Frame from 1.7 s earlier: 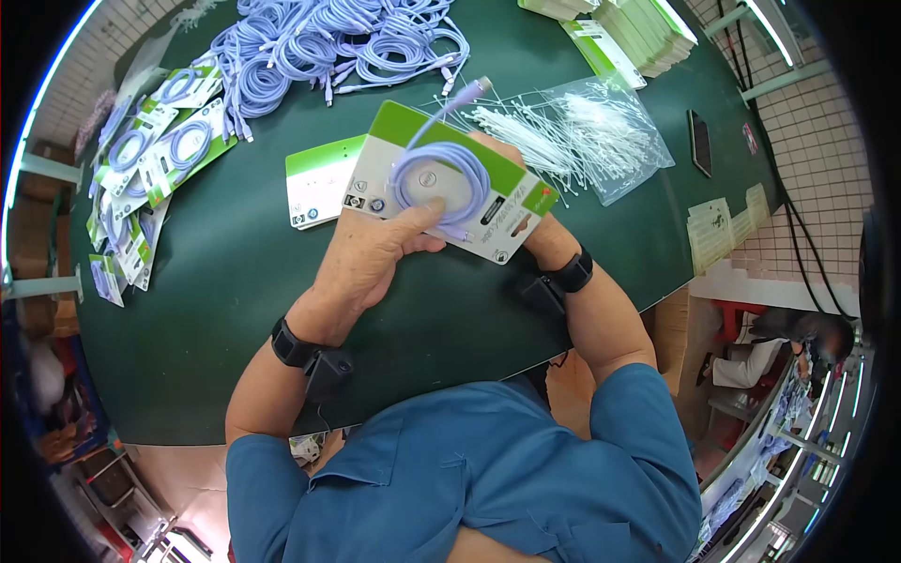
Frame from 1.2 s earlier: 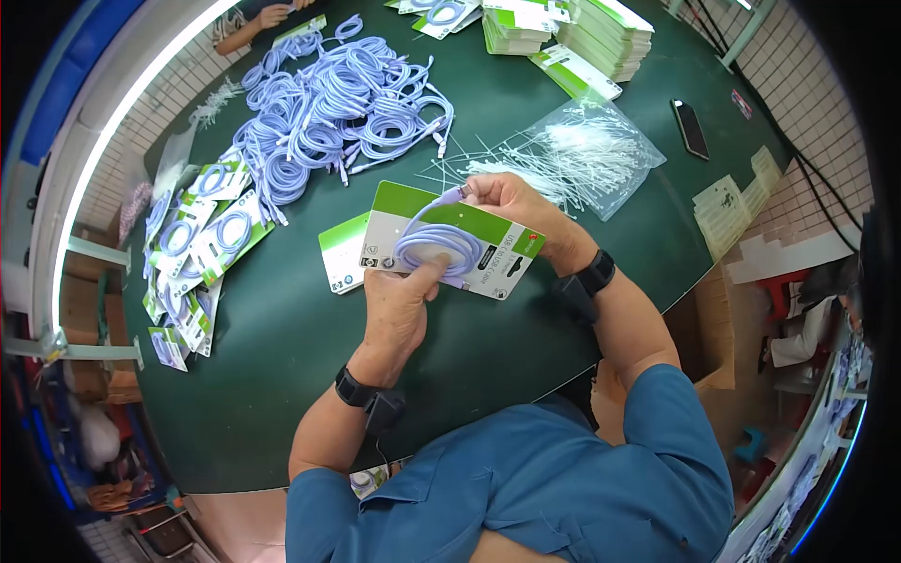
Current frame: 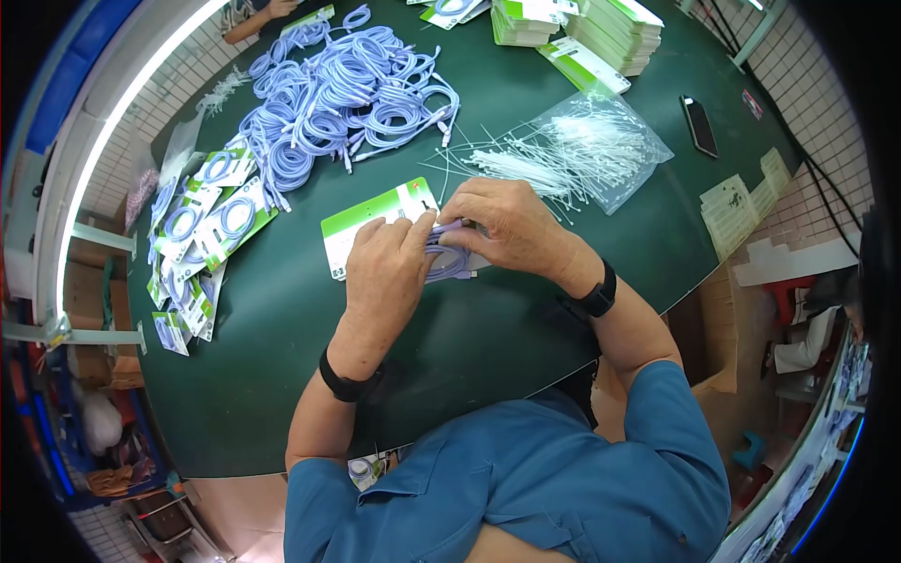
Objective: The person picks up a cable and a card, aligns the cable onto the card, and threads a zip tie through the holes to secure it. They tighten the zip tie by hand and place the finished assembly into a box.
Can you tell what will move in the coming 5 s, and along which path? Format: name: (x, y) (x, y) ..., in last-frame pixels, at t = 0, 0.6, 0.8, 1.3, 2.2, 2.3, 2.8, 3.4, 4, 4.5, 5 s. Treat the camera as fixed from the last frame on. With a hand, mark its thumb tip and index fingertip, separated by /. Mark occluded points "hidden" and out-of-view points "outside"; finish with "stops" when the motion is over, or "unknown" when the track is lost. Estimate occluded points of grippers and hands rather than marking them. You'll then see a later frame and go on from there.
green and white packaging card: (458, 253) (439, 245) (430, 249) (426, 243) (430, 244) (438, 246) (439, 244) (467, 269) (478, 277) (461, 264) (461, 265)
coiled purple cable: (446, 253) (441, 254) (435, 260) (433, 257) (435, 258) (438, 256) (439, 255) (467, 278) (476, 286) (460, 275) (461, 276)
white zip tie: hidden hidden hidden hidden hidden hidden (491, 193) (508, 203) (490, 219) (462, 195) (446, 195)
left hand: (428, 254)/(431, 213) (416, 261)/(415, 247) (417, 265)/(414, 256) (411, 264)/(409, 253) (415, 267)/(414, 259) (416, 267)/(414, 261) (415, 264)/(413, 259) (441, 281)/(441, 278) (450, 289)/(449, 286) (435, 282)/(434, 276) (438, 284)/(437, 276)
right hand: (450, 238)/(446, 220) (453, 247)/(452, 233) (449, 252)/(445, 240) (441, 245)/(447, 233) (452, 235)/(452, 221) (469, 205)/(470, 191) (509, 200)/(517, 196) (491, 185)/(496, 182) (467, 189)/(466, 184) (459, 208)/(457, 209) (457, 209)/(460, 215)

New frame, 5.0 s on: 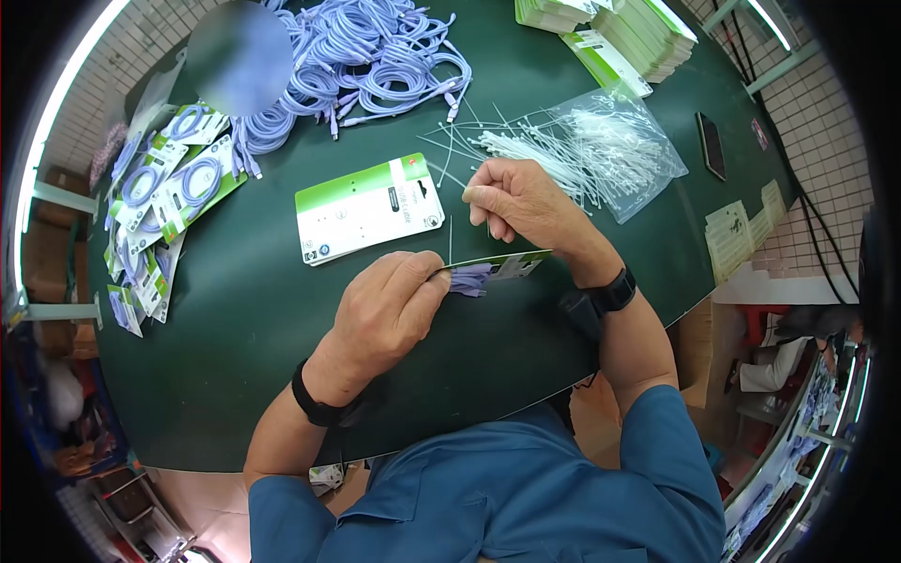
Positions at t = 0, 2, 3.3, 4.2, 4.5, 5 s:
green and white packaging card: (469, 267) hidden (474, 272) (433, 274) (432, 278) (438, 286)
coiled purple cable: (467, 280) hidden (472, 283) (430, 275) (427, 276) (432, 286)
white zip tie: (453, 179) (444, 244) (463, 289) (427, 222) (424, 230) (422, 231)
right hand: (466, 197)/(467, 204) (437, 235)/(447, 241) (443, 239)/(436, 249) (446, 255)/(435, 231) (439, 258)/(438, 236) (429, 243)/(432, 235)

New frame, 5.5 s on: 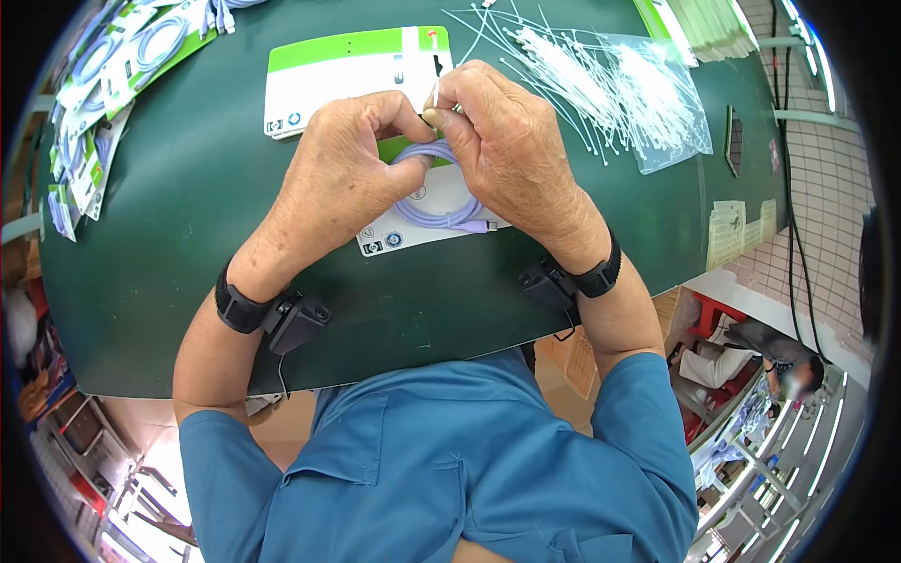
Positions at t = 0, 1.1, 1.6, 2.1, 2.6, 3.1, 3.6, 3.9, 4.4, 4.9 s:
green and white packaging card: (442, 189) (444, 196) (443, 193) (427, 178) (416, 179) (421, 190) (452, 182) (457, 187) (472, 192) (478, 199)
coiled purple cable: (436, 187) (441, 192) (438, 187) (425, 172) (415, 173) (415, 183) (437, 182) (440, 190) (461, 199) (471, 208)
white zip tie: (436, 96) (451, 115) (437, 150) (433, 141) (430, 139) (425, 145) (445, 148) (459, 174) (459, 197) (458, 140)
left hand: (406, 162)/(418, 143) (411, 168)/(419, 148) (414, 158)/(430, 129) (393, 144)/(417, 123) (389, 145)/(416, 120) (393, 154)/(418, 134) (391, 149)/(428, 127) (400, 160)/(430, 144) (409, 178)/(447, 167) (433, 197)/(469, 182)
right hand: (441, 113)/(448, 109) (450, 127)/(431, 106) (461, 176)/(428, 157) (450, 160)/(452, 162) (445, 165)/(443, 175) (444, 163)/(437, 162) (475, 117)/(462, 113) (441, 143)/(433, 150) (440, 129)/(435, 153) (453, 102)/(455, 120)

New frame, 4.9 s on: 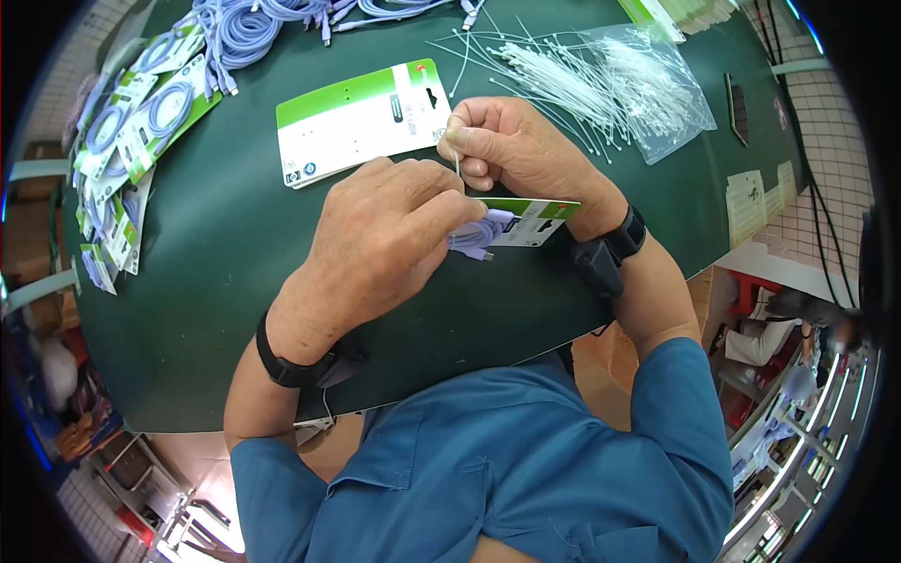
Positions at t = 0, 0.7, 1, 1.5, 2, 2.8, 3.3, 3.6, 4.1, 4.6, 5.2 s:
green and white packaging card: (481, 222) (490, 232) (452, 144) (429, 130) (427, 144) (418, 161) (434, 148) (412, 111) (452, 103) (448, 106) (476, 83)
coiled purple cable: (476, 232) (484, 246) (430, 167) (418, 157) (414, 169) (417, 182) (432, 173) (409, 140) (455, 141) (455, 133) (479, 109)
white zip tie: (458, 169) (459, 178) (420, 139) hidden hidden hidden hidden hidden hidden hidden hidden
left hand: (442, 226)/(469, 210) (455, 248)/(481, 215) (407, 174)/(406, 111) (403, 158)/(375, 98) (417, 155)/(388, 117) (428, 162)/(396, 123) (422, 152)/(375, 86) (397, 118)/(339, 54) (454, 117)/(467, 68) (452, 102)/(450, 70) (473, 94)/(453, 60)
right hand: (446, 136)/(452, 151) (449, 140)/(454, 155) (541, 52)/(541, 55) (449, 142)/(439, 110) (448, 137)/(428, 119) (449, 147)/(416, 134) (449, 150)/(433, 116) (489, 109)/(540, 26) (462, 137)/(480, 60) (474, 110)/(491, 59) (500, 83)/(514, 59)

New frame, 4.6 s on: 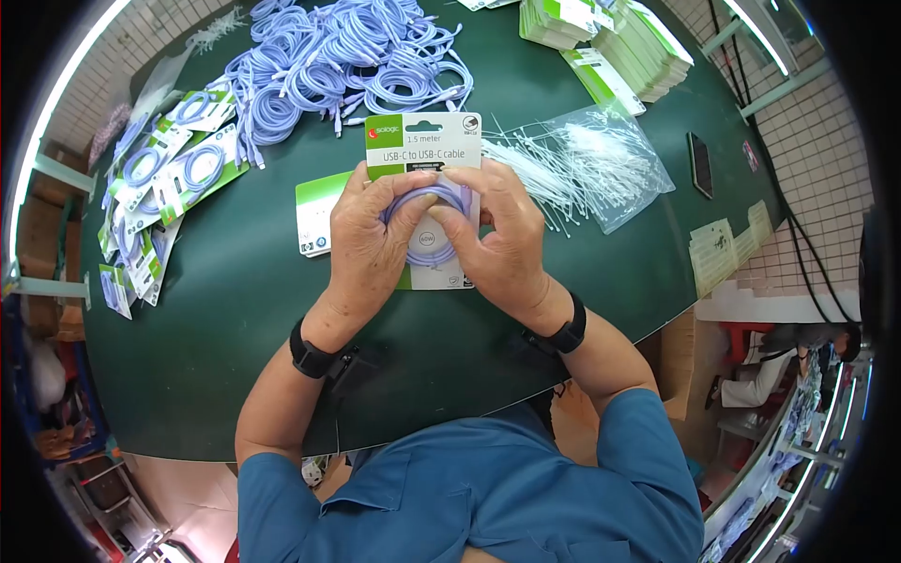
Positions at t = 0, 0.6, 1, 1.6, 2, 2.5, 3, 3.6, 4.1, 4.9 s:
green and white packaging card: (425, 201) (445, 183) (448, 180) (459, 180) (463, 183) (467, 180) (464, 190) (461, 174) (446, 182) (474, 171)
coiled purple cable: (429, 221) (447, 203) (448, 199) (459, 200) (460, 199) (458, 199) (455, 211) (461, 201) (448, 205) (456, 188)
left hand: (428, 198)/(426, 174) (444, 191)/(430, 166) (444, 179)/(428, 162) (456, 181)/(443, 163) (449, 179)/(440, 164) (432, 168)/(431, 162) (432, 169)/(430, 172) (441, 171)/(412, 124) (439, 174)/(433, 150) (442, 200)/(432, 179)
right hand: (443, 204)/(455, 165) (462, 182)/(472, 164) (463, 179)/(476, 161) (472, 171)/(487, 166) (476, 171)/(492, 168) (482, 175)/(500, 175) (471, 190)/(497, 189) (481, 179)/(503, 143) (473, 179)/(462, 163) (489, 172)/(487, 135)

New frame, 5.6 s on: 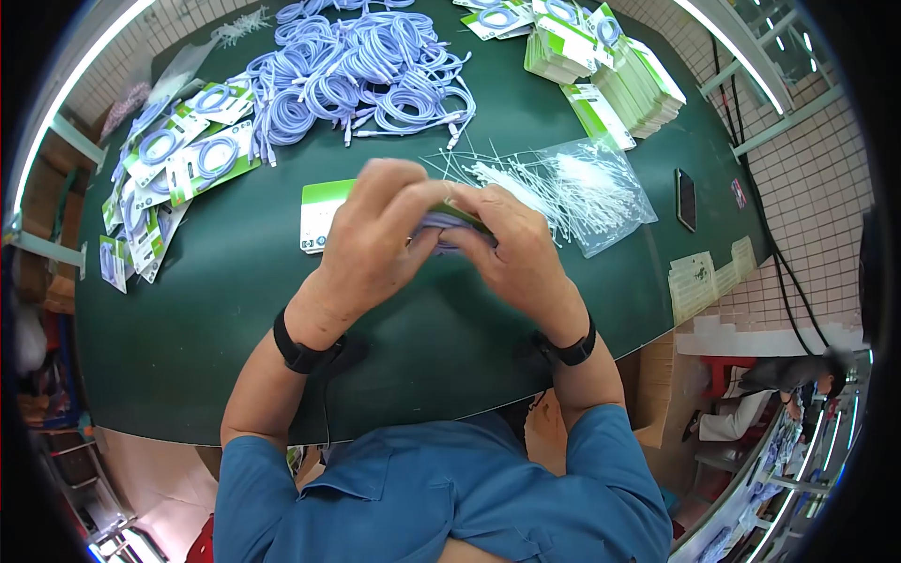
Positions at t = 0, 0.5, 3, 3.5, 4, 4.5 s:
green and white packaging card: (448, 218) (437, 204) (347, 371) (417, 379) (431, 197) (422, 208)
left hand: (438, 229)/(452, 177) (433, 199)/(420, 171) (409, 383)/(382, 373) (437, 397)/(405, 386) (437, 232)/(432, 197) (425, 241)/(417, 212)
right hand: (451, 238)/(448, 178) (465, 203)/(464, 173) (478, 148)/(491, 143) (507, 164)/(503, 160) (511, 170)/(512, 163) (508, 176)/(510, 170)

